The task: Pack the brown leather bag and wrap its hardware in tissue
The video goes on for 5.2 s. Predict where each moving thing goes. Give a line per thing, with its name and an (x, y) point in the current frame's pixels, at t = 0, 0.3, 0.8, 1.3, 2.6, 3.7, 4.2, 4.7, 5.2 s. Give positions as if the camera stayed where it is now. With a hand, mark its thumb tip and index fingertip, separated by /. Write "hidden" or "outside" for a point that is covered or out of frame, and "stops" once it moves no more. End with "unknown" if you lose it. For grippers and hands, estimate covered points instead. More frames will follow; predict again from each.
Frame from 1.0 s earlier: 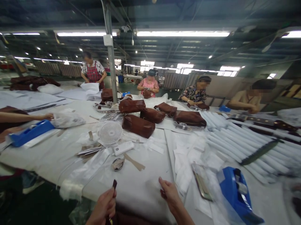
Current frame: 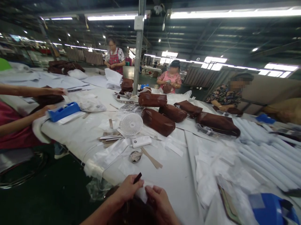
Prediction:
brown leather bag: (132, 212) (132, 206) (130, 203) (128, 201) (114, 201) (108, 204) (110, 201) (108, 202) (110, 204)
small white tissue sheet: (143, 193) (145, 184) (141, 181) (138, 181) (119, 174) (105, 184) (103, 180) (100, 176) (96, 189)
left hand: (145, 178)/(142, 184) (130, 172)/(134, 182) (130, 183)/(130, 186) (129, 183)/(129, 185) (112, 189)/(113, 177) (109, 184)/(112, 185) unknown
right hand: (147, 184)/(145, 190) (149, 178)/(149, 187) (145, 174)/(144, 181) (142, 172)/(140, 178) (118, 174)/(118, 179) (105, 189)/(106, 181) (111, 179)/(107, 183) (110, 183)/(110, 186) (114, 190)/(110, 184)

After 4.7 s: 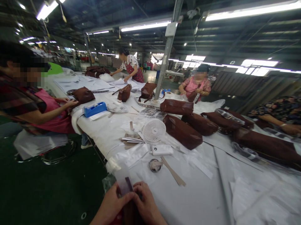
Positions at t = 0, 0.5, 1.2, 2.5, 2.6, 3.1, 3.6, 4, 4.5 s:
small white tissue sheet: (124, 181) (120, 194) (120, 192) (117, 195) (117, 195) (121, 191) (125, 187) (124, 188) (122, 187)
left hand: (132, 192)/(129, 186) (133, 198)/(131, 199) (127, 197)/(127, 196) unknown
right hand: (133, 192)/(132, 196) (138, 201)/(133, 193) (135, 195)/(133, 198) (134, 199)/(128, 199) (134, 198)/(129, 198) (133, 194)/(131, 198) (134, 194)/(131, 197) (141, 191)/(142, 188) (132, 197)/(128, 194)

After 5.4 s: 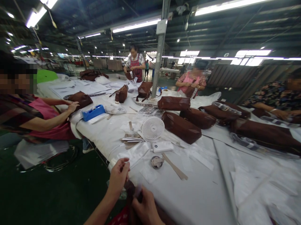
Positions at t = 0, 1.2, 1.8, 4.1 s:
brown leather bag: (133, 207) (141, 216) (140, 213) hidden
small white tissue sheet: (139, 191) (150, 190) (149, 188) hidden
left hand: (131, 164)/(131, 161) (138, 197)/(143, 195) (139, 194)/(141, 195) unknown
right hand: (135, 195)/(136, 198) (143, 191)/(143, 191) (143, 189)/(143, 189) outside

